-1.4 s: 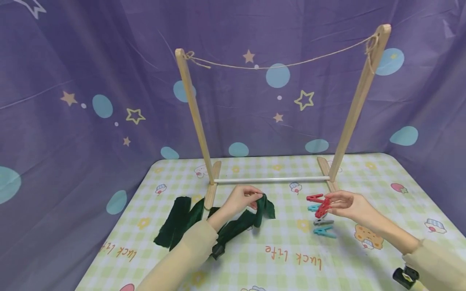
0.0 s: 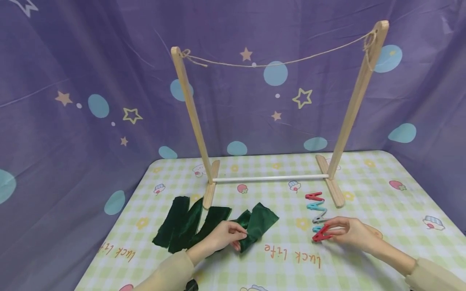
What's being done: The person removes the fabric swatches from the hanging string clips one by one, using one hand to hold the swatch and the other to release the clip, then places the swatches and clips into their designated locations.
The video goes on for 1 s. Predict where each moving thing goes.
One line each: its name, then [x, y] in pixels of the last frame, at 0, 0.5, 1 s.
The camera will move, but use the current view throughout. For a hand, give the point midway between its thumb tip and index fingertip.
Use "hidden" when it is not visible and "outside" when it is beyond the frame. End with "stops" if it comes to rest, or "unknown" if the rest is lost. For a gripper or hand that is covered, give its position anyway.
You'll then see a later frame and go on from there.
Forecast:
left hand: [242, 237] [239, 244] [233, 245]
right hand: [323, 231] [325, 235] [326, 240]

